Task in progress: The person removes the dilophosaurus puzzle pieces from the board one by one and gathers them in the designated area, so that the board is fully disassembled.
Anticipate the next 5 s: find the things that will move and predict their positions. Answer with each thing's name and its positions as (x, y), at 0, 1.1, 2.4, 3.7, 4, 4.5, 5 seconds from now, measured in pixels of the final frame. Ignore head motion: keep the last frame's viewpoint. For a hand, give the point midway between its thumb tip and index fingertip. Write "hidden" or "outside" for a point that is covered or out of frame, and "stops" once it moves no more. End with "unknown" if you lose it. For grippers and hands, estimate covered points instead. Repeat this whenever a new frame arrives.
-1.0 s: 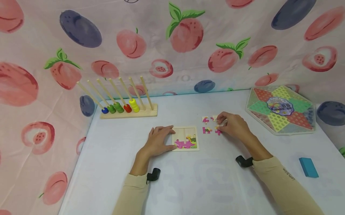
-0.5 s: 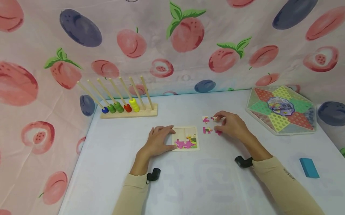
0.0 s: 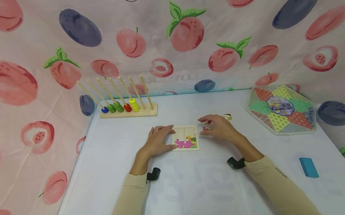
yellow and green puzzle piece: (191, 139) (192, 138) (191, 138) (206, 127) (219, 125) (229, 126) (230, 127)
right hand: (200, 127) (191, 141) (192, 140) (206, 129) (219, 125) (230, 125) (230, 127)

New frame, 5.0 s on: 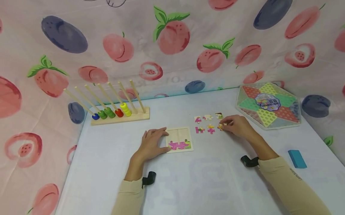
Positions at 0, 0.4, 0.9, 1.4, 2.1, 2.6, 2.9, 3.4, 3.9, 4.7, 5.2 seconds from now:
pink corner puzzle piece with green edge: (173, 146) (173, 146) (173, 146) (173, 146) (173, 146) (173, 146) (173, 146) (173, 146) (173, 146) (174, 146) (180, 142)
right hand: (221, 126) (222, 124) (223, 123) (220, 120) (195, 126) (176, 143) (173, 145) (174, 144) (174, 145) (176, 146) (178, 146)

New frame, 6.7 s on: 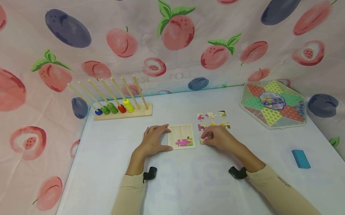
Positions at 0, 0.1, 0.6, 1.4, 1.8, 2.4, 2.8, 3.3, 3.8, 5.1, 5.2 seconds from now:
mostly pink puzzle piece: (182, 143) (182, 143) (182, 143) (182, 143) (182, 143) (182, 143) (182, 143) (182, 143) (182, 143) (202, 130) (206, 130)
right hand: (203, 141) (203, 141) (204, 140) (198, 134) (188, 138) (181, 143) (182, 146) (184, 145) (182, 145) (199, 133) (202, 133)

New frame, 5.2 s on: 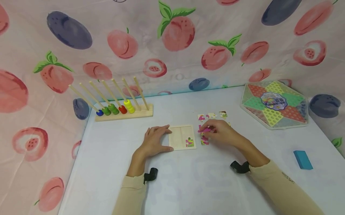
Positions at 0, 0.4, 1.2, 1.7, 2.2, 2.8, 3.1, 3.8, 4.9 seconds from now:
mostly pink puzzle piece: (206, 130) (216, 135) (217, 139) stops
right hand: (203, 133) (215, 137) (217, 140) (216, 141) (216, 141) (216, 138) (207, 134) (191, 145) (190, 145)

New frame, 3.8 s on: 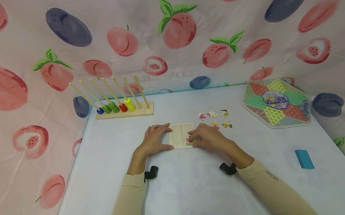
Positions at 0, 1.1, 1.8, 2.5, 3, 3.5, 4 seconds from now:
green and pink corner puzzle piece: (190, 142) (191, 141) (191, 141) (205, 131) (231, 132) (232, 135) (231, 136)
right hand: (191, 144) (191, 144) (190, 144) (202, 135) (228, 134) stops

